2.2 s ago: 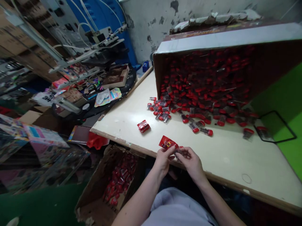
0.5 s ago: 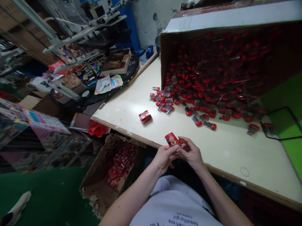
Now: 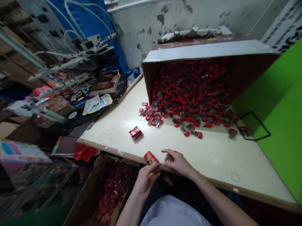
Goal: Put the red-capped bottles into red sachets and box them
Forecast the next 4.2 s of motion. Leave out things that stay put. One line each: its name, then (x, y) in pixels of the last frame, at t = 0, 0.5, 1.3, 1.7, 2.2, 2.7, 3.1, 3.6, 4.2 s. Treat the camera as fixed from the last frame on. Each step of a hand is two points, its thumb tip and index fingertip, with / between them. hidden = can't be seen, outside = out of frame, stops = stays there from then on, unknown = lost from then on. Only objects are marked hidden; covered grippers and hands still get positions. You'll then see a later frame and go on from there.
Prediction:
red printed sachet: hidden (176, 160) (176, 160) (175, 158) (165, 151) (175, 156) (176, 157) (164, 153) (164, 153)
red-capped bottle: (191, 127) (189, 129) (188, 133) (184, 133) (186, 139) (187, 150) (186, 150) (181, 149) (168, 146)
red-capped bottle: (197, 134) (198, 136) (201, 139) (201, 139) (199, 139) stops
right hand: (166, 159)/(164, 149) (191, 131)/(185, 128) (182, 133)/(190, 131) (183, 134)/(187, 132) (184, 143)/(185, 141) (185, 155)/(186, 155) (183, 153)/(183, 154) (179, 151)/(180, 151) (168, 150)/(168, 148)

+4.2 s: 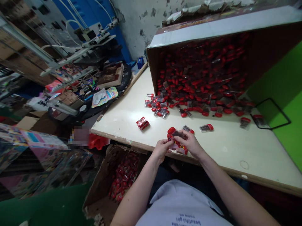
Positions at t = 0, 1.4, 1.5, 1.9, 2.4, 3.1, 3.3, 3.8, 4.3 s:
red printed sachet: (171, 141) (169, 133) (168, 133) (168, 132) (166, 132) (164, 132) stops
red-capped bottle: (176, 133) (181, 141) (181, 142) (181, 142) (177, 141) (175, 143) stops
left hand: (175, 140)/(176, 143) (171, 133)/(172, 134) (171, 134)/(172, 135) (172, 135)/(174, 136) (170, 135)/(172, 136) (167, 135)/(170, 136) (166, 135)/(172, 136) (167, 135)/(170, 137) (170, 137)/(172, 138)
right hand: (175, 137)/(175, 136) (178, 144)/(178, 142) (178, 144)/(177, 142) (177, 144)/(177, 145) (174, 143)/(173, 146) (170, 144)/(171, 146) (172, 142)/(171, 146) (170, 144)/(172, 147) (169, 145)/(171, 148)

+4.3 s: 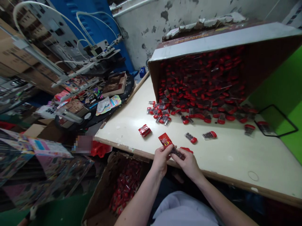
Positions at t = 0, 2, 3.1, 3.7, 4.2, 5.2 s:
red printed sachet: (166, 142) (119, 170) hidden hidden hidden hidden
red printed sachet: hidden (185, 155) (184, 156) (177, 146) (170, 139) (172, 141)
red-capped bottle: (191, 138) (189, 138) (190, 150) (194, 147) (184, 148) (180, 152)
left hand: (172, 146)/(175, 146) (125, 170)/(122, 173) (178, 154)/(181, 158) (178, 145)/(177, 150) (173, 136)/(171, 142) (174, 142)/(175, 145)
right hand: (172, 154)/(173, 157) (188, 136)/(189, 130) (193, 145)/(196, 144) (199, 146)/(200, 145) (189, 148)/(190, 147) (184, 151)/(186, 149)

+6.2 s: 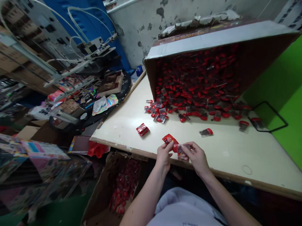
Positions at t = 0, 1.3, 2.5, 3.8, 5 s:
red printed sachet: (169, 141) (167, 146) (164, 146) (164, 144) (155, 145)
red-capped bottle: (179, 149) (177, 150) (175, 151) (173, 154) (165, 154)
left hand: (172, 142)/(173, 143) (174, 148)/(174, 148) (171, 149)/(172, 147) (166, 147)/(171, 149) (159, 148)/(160, 149)
right hand: (183, 147)/(184, 146) (181, 150)/(182, 149) (178, 151)/(179, 151) (175, 156)/(175, 155) (163, 156)/(165, 155)

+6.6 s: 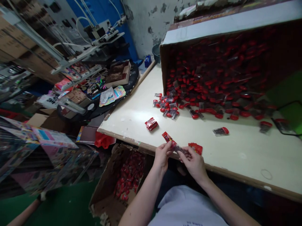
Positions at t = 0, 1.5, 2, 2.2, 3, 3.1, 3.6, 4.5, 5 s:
red printed sachet: (168, 139) (173, 143) (171, 142) (174, 143) (179, 149) (180, 149) (169, 151) hidden hidden
red-capped bottle: (178, 149) (184, 152) (178, 149) hidden hidden hidden hidden hidden hidden
red printed sachet: (196, 148) (196, 148) (196, 148) (196, 148) hidden hidden hidden (197, 151) (184, 143)
red-capped bottle: (221, 131) (221, 131) (221, 131) (221, 131) (221, 131) (221, 131) (221, 131) (212, 143) (202, 142)
left hand: (171, 141)/(173, 145) (177, 145)/(179, 146) (174, 143)/(178, 146) (179, 145)/(181, 148) (183, 148)/(186, 152) (183, 148)/(186, 152) (171, 149)/(172, 151) (195, 149)/(189, 150) (186, 144)/(183, 145)
right hand: (179, 153)/(180, 151) (184, 155)/(184, 154) (182, 153)/(182, 154) (181, 152)/(182, 152) (185, 157)/(186, 147) (185, 157)/(186, 147) (189, 152)/(189, 145) (209, 144)/(209, 142) (199, 145)/(199, 143)

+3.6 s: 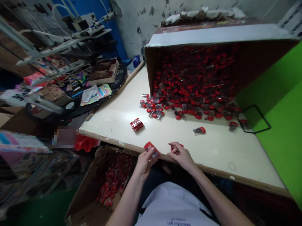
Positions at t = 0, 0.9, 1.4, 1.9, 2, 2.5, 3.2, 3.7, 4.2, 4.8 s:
red printed sachet: hidden (178, 149) (166, 142) (161, 142) (160, 141) (160, 142) (163, 142) (163, 142) (164, 142) (161, 141)
red-capped bottle: (200, 131) (192, 142) (183, 141) (177, 146) (176, 147) (172, 147) (172, 149) (172, 150) (169, 151) hidden
left hand: (153, 148)/(155, 151) (176, 148)/(172, 149) (168, 143)/(166, 145) (162, 140)/(158, 145) (161, 139)/(157, 144) (161, 139)/(161, 142) (166, 143)/(167, 144) (167, 145)/(168, 146) (166, 144)/(169, 146) (164, 144)/(164, 148)
right hand: (171, 151)/(171, 145) (188, 143)/(189, 140) (179, 144)/(180, 142) (176, 151)/(177, 145) (174, 152)/(174, 147) (169, 152)/(171, 147) (169, 153)/(169, 148) (168, 153)/(167, 148) (169, 151)/(172, 147) (166, 151)/(169, 145)

